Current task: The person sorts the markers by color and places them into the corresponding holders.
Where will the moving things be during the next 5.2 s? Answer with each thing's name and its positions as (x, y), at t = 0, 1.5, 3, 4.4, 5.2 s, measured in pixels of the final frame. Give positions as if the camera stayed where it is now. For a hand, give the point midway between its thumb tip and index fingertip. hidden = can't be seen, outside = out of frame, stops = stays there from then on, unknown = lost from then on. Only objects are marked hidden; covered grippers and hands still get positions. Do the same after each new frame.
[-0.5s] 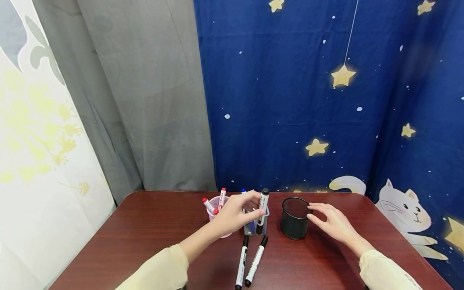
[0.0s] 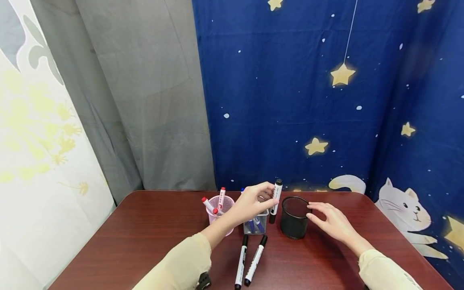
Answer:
white marker with black cap: (276, 201) (295, 191) (291, 211) stops
left hand: (274, 199) (294, 186) (292, 185) (245, 271) (237, 272)

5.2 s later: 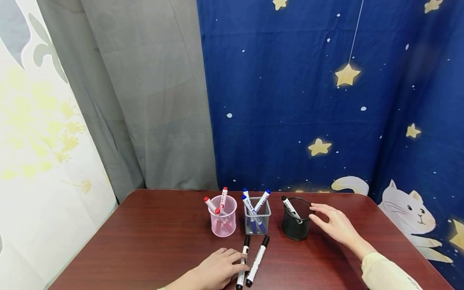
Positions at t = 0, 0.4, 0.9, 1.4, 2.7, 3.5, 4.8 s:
white marker with black cap: (243, 263) (239, 263) (237, 266) (241, 268) (269, 262) (280, 235) (292, 194)
left hand: (239, 272) (235, 274) (236, 278) (239, 278) (270, 265) (279, 233) (292, 191)

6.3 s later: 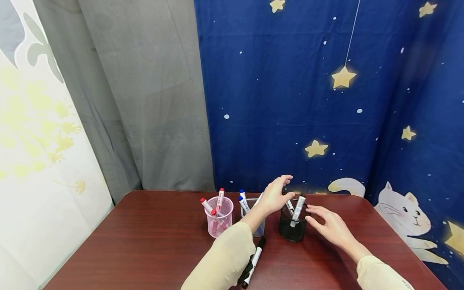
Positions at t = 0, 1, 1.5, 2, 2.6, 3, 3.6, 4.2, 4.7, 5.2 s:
white marker with black cap: (254, 263) (254, 263) (254, 263) (254, 263) (253, 262) (247, 266) (252, 273) (267, 280) (270, 264) (276, 249)
left hand: (290, 185) (293, 243) (264, 281) (251, 275) (246, 276) (245, 280) (256, 288) (267, 283) (271, 268) (276, 250)

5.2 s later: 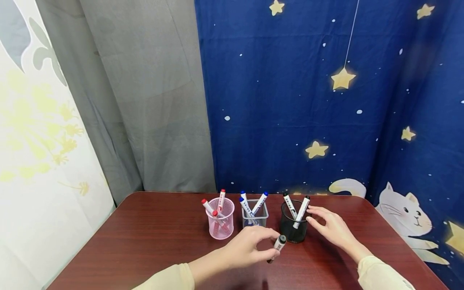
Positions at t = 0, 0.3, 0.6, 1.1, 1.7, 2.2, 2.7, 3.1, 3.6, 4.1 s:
white marker with black cap: (277, 249) (279, 244) (282, 235) (285, 222) (288, 204) (290, 201) (295, 196) (290, 211) stops
left hand: (277, 250) (279, 244) (282, 234) (285, 217) (288, 199) (291, 195) (295, 189) (293, 191) (291, 191) (284, 226)

